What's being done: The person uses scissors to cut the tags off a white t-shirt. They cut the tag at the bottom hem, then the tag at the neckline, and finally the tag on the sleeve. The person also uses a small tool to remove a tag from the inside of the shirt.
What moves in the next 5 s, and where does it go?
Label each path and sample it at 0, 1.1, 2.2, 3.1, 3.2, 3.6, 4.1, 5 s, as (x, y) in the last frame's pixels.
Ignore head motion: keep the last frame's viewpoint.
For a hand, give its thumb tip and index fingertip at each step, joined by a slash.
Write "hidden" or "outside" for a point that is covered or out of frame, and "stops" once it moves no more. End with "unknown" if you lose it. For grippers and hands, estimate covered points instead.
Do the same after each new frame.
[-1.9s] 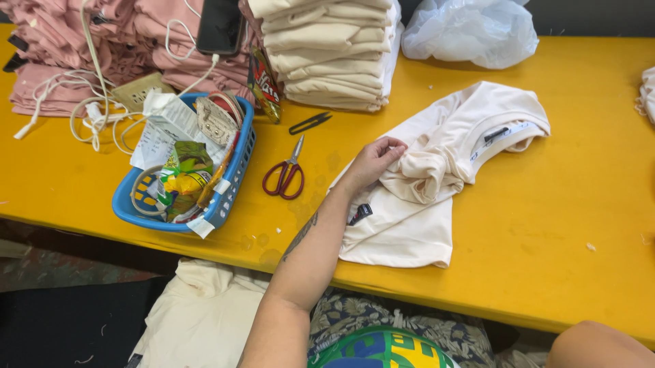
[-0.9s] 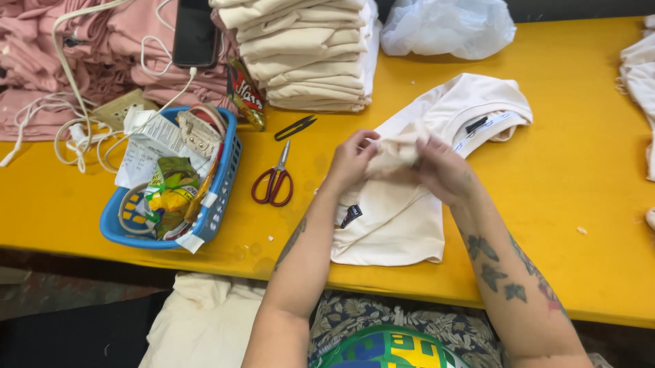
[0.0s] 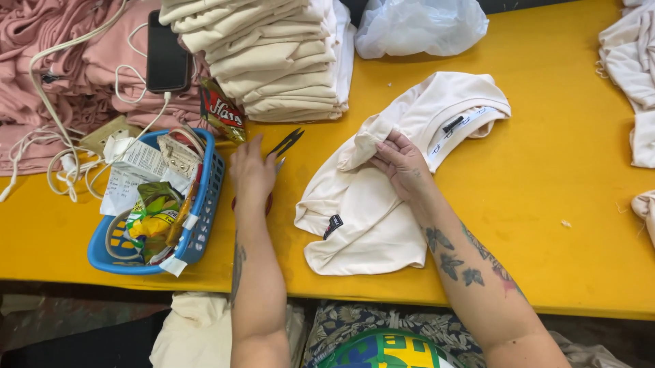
white t-shirt: (389, 179) (400, 185) (392, 189) (388, 187) (389, 186) (436, 172) (455, 195) (415, 192)
red-handled scissors: (274, 172) (334, 177) (345, 174) (341, 172) (324, 166) (276, 167) (264, 185) (264, 185)
left hand: (272, 157)/(260, 138) (330, 194)/(325, 164) (337, 195)/(332, 177) (336, 189)/(329, 175) (325, 175)/(317, 171) (284, 167)/(275, 157) (453, 228)/(455, 219) (140, 227)/(156, 227)
right hand: (376, 144)/(378, 128) (372, 143)/(372, 138) (369, 145)/(374, 137) (370, 146)/(375, 135) (391, 137)/(390, 130) (607, 120)/(620, 114) (450, 124)/(486, 97) (423, 125)/(428, 120)

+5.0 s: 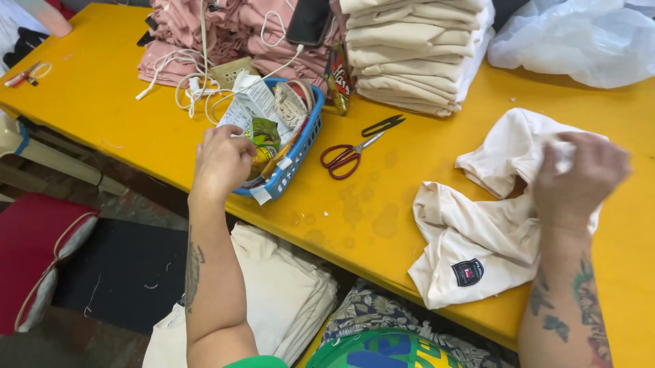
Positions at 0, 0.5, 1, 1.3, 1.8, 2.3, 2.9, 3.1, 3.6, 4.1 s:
yellow snack chip: hidden hidden (258, 130) (373, 191) hidden hidden hidden hidden hidden hidden
left hand: (244, 150)/(254, 155) (252, 145)/(254, 145) (251, 129)/(254, 129) (357, 190)/(359, 186) outside/(486, 355) (512, 168)/(504, 159) (506, 181)/(499, 169) (486, 153)/(488, 147) (471, 141)/(471, 132) (449, 122)/(449, 106)
right hand: (546, 143)/(556, 139) (467, 169)/(478, 172) (473, 173)/(481, 169) (487, 176)/(491, 170) (505, 160)/(511, 159) (557, 140)/(555, 141) (531, 141)/(525, 151) (505, 155)/(523, 154) (572, 141)/(545, 133) (523, 155)/(517, 147)

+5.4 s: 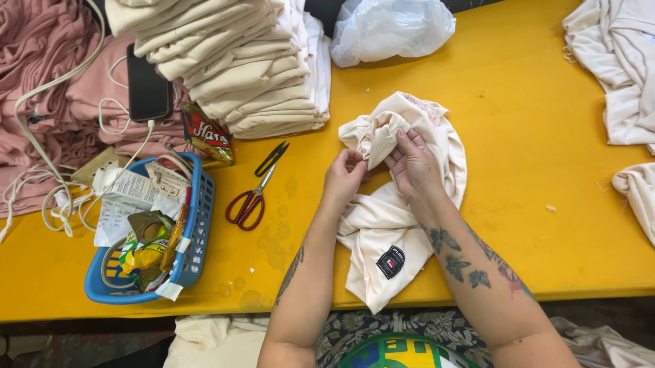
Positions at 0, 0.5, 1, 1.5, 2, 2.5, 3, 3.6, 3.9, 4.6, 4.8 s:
red-handled scissors: (251, 200) (251, 200) (251, 200) (251, 200) (251, 200) (257, 197) (333, 174) (339, 176) (342, 174) (339, 169) (339, 169)
black thread snips: (271, 158) (292, 147) (352, 144) (369, 146) (312, 136) (278, 156) stops
left hand: (363, 162)/(358, 157) (288, 159)/(283, 144) (351, 155)/(350, 129) (365, 158)/(366, 133) (316, 148)/(306, 127) (253, 217)/(247, 205) (323, 197)/(323, 169) (329, 197)/(328, 169) (331, 196)/(328, 172) (329, 191)/(327, 161) (329, 191)/(327, 164)
right hand: (399, 129)/(401, 127) (379, 132)/(383, 124) (381, 134)/(380, 127) (380, 136)/(379, 131) (376, 140)/(379, 135) (371, 140)/(375, 132) (374, 139)/(376, 131) (374, 139)/(376, 130) (373, 139)/(375, 130) (365, 146)/(367, 135) (364, 146)/(366, 135)

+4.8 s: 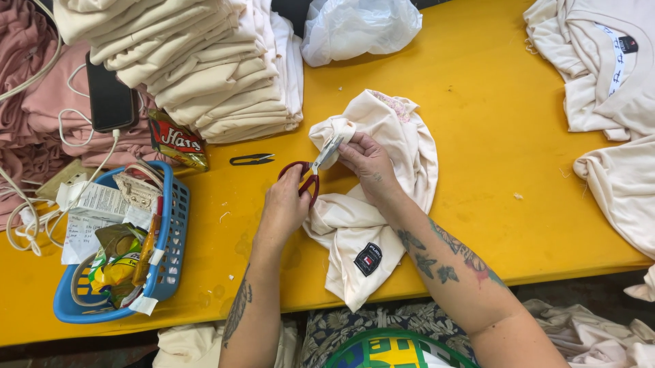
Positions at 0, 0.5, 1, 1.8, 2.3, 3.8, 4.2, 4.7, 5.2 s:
red-handled scissors: (311, 171) (308, 174) (305, 169) (305, 170) (275, 172) (227, 206) stops
left hand: (304, 193)/(301, 167) (302, 196)/(298, 166) (295, 184)/(293, 160) (299, 189)/(295, 163) (277, 194)/(265, 170) (325, 156)/(325, 150) (313, 152)/(318, 151) (317, 165)/(314, 168) (310, 161)/(309, 169)
right hand: (336, 146)/(338, 135) (340, 143)/(342, 131) (342, 142)/(343, 130) (340, 144)/(342, 129) (340, 147)/(347, 122) (344, 144)/(347, 138) (345, 141)/(342, 143) (347, 157)/(355, 159) (361, 150)/(361, 172)

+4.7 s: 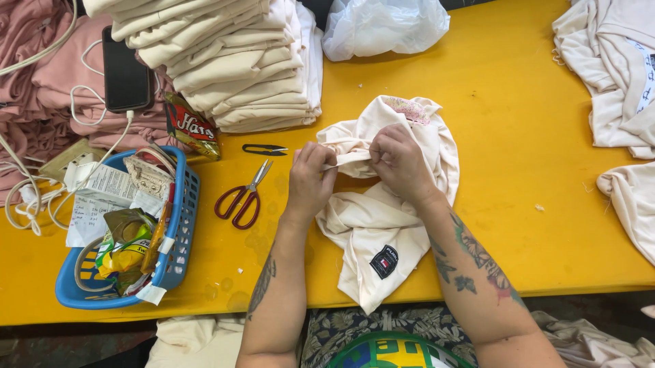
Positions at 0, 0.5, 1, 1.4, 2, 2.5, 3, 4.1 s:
left hand: (335, 163)/(333, 166) (330, 158)/(328, 167) (334, 159)/(333, 166) (350, 164)/(345, 161) (350, 164)/(350, 167) (348, 162)/(346, 168) (348, 163)/(348, 169) (354, 165)/(350, 170)
right hand: (367, 156)/(375, 159) (383, 151)/(382, 173) (382, 149)/(386, 173) stops

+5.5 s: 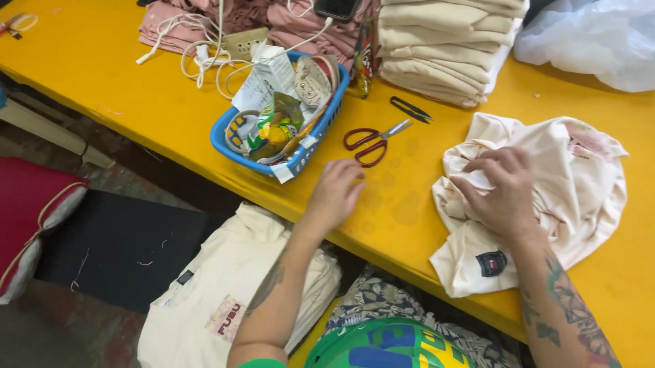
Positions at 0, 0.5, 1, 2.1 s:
white t-shirt: (532, 199) (494, 173) stops
red-handled scissors: (375, 141) (353, 136) (345, 138) (347, 136)
black thread snips: (410, 109) (410, 109) (374, 97) (288, 191)
left hand: (367, 190)/(368, 183) (350, 147)/(347, 134) (357, 155)/(358, 147) (301, 198)/(306, 185)
right hand: (451, 181)/(463, 175) (328, 206)/(327, 206) (389, 112)/(383, 92) (265, 130)/(287, 154)

